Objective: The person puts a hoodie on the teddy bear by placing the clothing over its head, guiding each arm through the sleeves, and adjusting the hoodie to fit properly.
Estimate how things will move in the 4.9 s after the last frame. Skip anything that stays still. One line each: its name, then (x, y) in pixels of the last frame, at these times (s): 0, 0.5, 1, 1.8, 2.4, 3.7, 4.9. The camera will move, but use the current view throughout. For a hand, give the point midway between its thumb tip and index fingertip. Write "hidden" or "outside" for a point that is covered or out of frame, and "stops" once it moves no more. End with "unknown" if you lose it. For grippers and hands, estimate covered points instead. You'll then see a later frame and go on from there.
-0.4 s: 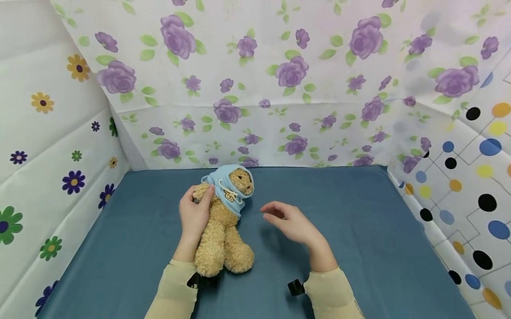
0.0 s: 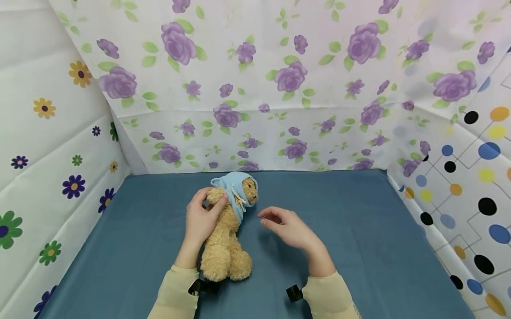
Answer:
tan teddy bear: (226, 223) (253, 220) (260, 221) (272, 226) (272, 228) (272, 230) (266, 228)
light blue toy hoodie: (234, 192) (255, 186) (259, 187) (272, 190) (274, 194) (272, 199) (265, 198)
left hand: (223, 195) (237, 202) (243, 205) (263, 211) (264, 213) (260, 222) (250, 221)
right hand: (257, 216) (270, 208) (280, 196) (273, 206) (277, 216) stops

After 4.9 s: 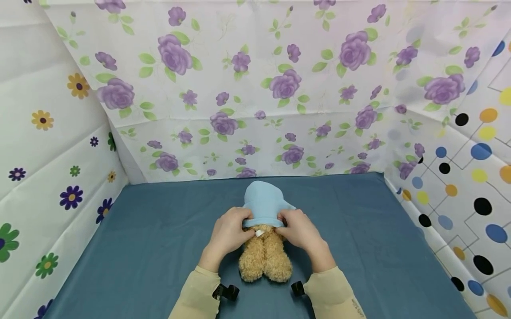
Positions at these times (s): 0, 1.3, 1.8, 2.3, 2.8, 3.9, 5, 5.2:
tan teddy bear: (264, 234) (254, 237) (252, 237) stops
light blue toy hoodie: (263, 204) (256, 208) (254, 209) (253, 211) (255, 210) (253, 213) stops
left hand: (249, 227) (239, 233) (233, 229) (235, 231) (247, 203) (247, 208) (248, 204) (249, 209)
right hand: (277, 225) (266, 237) (264, 237) (273, 232) (258, 197) (254, 207) stops

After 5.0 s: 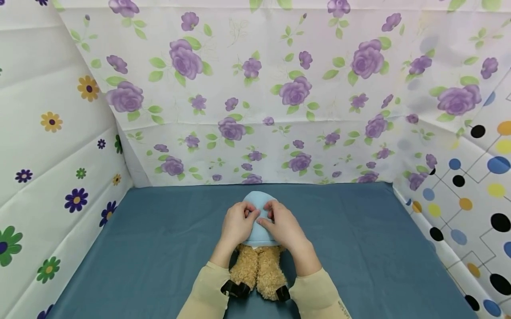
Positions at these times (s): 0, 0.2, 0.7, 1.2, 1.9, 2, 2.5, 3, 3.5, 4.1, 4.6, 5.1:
right hand: (258, 213) (259, 211) (257, 210) (257, 213) (257, 210) (256, 211) (259, 214) (257, 216) (254, 219) (255, 219) (255, 226) (253, 227)

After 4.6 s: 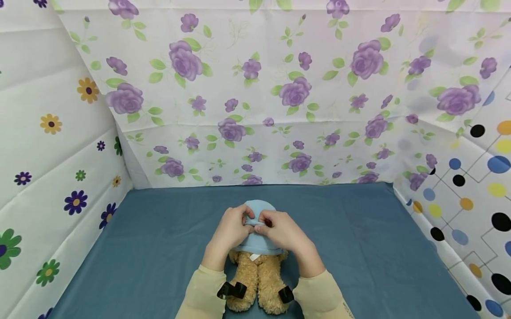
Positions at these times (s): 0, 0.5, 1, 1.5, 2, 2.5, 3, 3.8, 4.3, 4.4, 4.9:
right hand: (256, 227) (254, 228) (256, 225) (259, 218) (260, 216) (260, 217) (264, 220) (257, 227) (260, 225) (259, 223) (265, 216)

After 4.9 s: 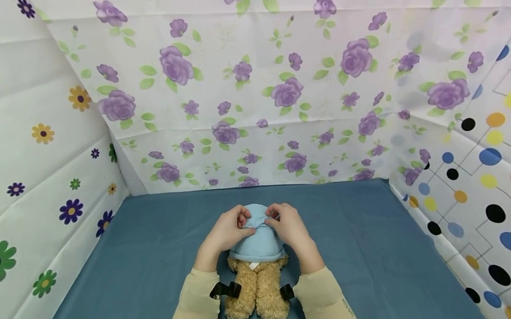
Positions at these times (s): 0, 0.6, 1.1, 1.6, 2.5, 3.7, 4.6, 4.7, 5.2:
light blue toy hoodie: (258, 235) (258, 235) (256, 236) (258, 234) (257, 236) (259, 234) (258, 245) (257, 246) (257, 250)
left hand: (250, 223) (248, 222) (248, 217) (245, 213) (249, 226) (250, 211) (250, 228) (250, 230) (247, 233)
right hand: (262, 217) (259, 226) (257, 227) (257, 217) (260, 220) (261, 210) (257, 226) (258, 232) (262, 236)

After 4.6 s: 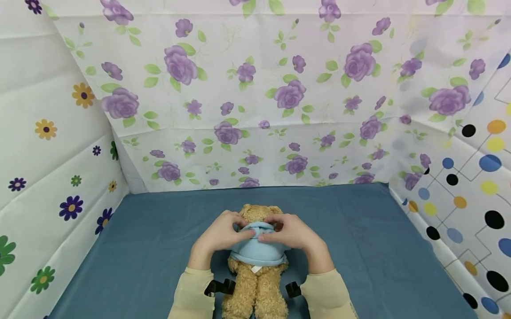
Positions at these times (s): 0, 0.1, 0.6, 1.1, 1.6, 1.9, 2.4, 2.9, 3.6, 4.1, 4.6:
tan teddy bear: (258, 266) (258, 266) (255, 271) (256, 273) (255, 270) (258, 262) (259, 262) (262, 263) (262, 262) (245, 252) (250, 255)
light blue toy hoodie: (258, 245) (258, 247) (257, 251) (258, 254) (258, 250) (260, 241) (263, 241) (263, 241) (264, 240) (255, 230) (260, 231)
left hand: (250, 229) (250, 231) (248, 233) (244, 230) (247, 235) (243, 218) (225, 237) (239, 249) (242, 248) (232, 237) (240, 236)
right hand: (258, 227) (258, 232) (262, 237) (262, 240) (263, 233) (266, 217) (280, 225) stops

